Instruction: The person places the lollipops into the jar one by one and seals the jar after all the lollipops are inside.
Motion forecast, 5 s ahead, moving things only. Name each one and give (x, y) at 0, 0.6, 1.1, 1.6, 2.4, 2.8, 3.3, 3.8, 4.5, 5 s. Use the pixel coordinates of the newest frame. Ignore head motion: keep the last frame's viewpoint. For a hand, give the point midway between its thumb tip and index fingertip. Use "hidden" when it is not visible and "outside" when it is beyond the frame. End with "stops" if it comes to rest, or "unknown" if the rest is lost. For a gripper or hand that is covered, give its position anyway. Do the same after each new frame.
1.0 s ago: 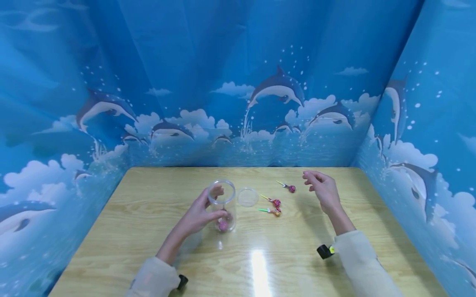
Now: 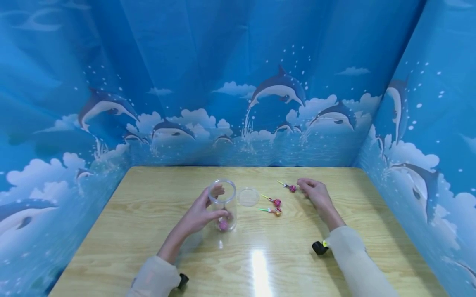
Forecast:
magenta lollipop with yellow stick: (291, 188) (291, 189) (290, 189) (289, 191) (289, 191) (286, 187) (287, 186) (285, 180) (262, 181) (240, 180)
right hand: (299, 180) (295, 183) (293, 187) (292, 192) (297, 186) (296, 188) (299, 187) (298, 183) (276, 181) (255, 180)

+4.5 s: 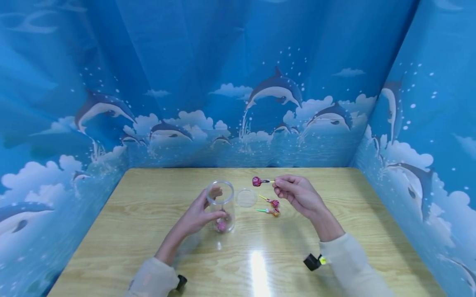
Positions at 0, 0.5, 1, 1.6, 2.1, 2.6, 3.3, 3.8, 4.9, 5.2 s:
magenta lollipop with yellow stick: (260, 181) (238, 181) (224, 183) (220, 190) (228, 212) stops
right hand: (274, 182) (253, 181) (240, 181) (228, 181) (224, 178) (255, 176) (280, 187) (281, 196) (276, 200) (269, 195)

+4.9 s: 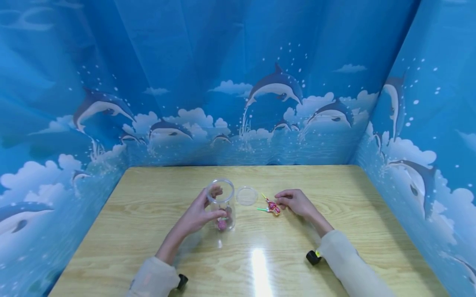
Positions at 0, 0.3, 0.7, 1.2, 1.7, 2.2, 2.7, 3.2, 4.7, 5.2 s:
red lollipop with yellow stick: (271, 205) (271, 204) (271, 205) (271, 205) (270, 200) (276, 199) (281, 186) (274, 181) (225, 184) (226, 191)
right hand: (276, 199) (270, 193) (264, 193) (268, 196) (278, 198) (286, 195) (293, 187) (289, 181) (238, 177) (227, 178)

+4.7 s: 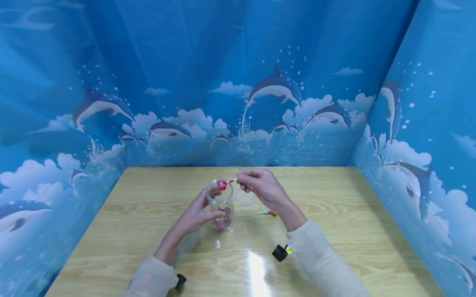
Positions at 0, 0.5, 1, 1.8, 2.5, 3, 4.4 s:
red lollipop with yellow stick: (224, 184) (225, 191) (225, 221) (225, 221) (225, 221) (225, 221) hidden
right hand: (237, 177) (227, 178) (235, 176) (278, 202) (280, 209) (276, 212) (285, 223)

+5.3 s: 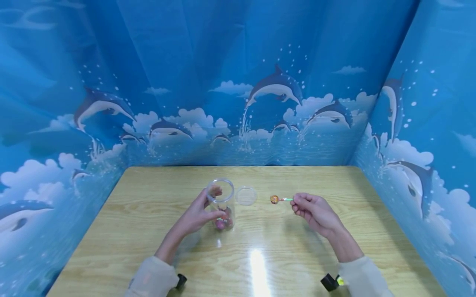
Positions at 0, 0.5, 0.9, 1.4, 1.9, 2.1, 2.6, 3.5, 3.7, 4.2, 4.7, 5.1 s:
orange lollipop with green stick: (277, 200) (263, 188) (248, 183) (231, 180) (222, 187) (223, 191) (223, 196) (230, 220) stops
right hand: (293, 200) (280, 187) (265, 181) (247, 177) (235, 177) (230, 178) (219, 179) (248, 178) (249, 180) (250, 189) (248, 195) (247, 197)

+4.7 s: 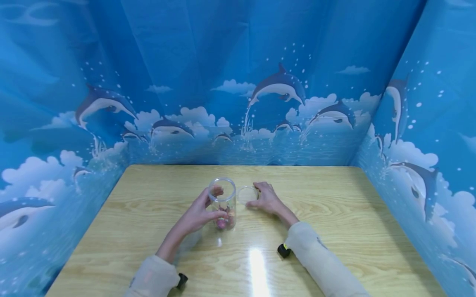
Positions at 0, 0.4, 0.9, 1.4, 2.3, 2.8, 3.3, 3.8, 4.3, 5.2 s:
clear round jar lid: (248, 196) (248, 195) (253, 194) (254, 188) (247, 184) (235, 178) (224, 186) stops
right hand: (249, 195) (248, 196) (254, 193) (255, 188) (245, 182) (232, 179) (222, 185) (219, 188) stops

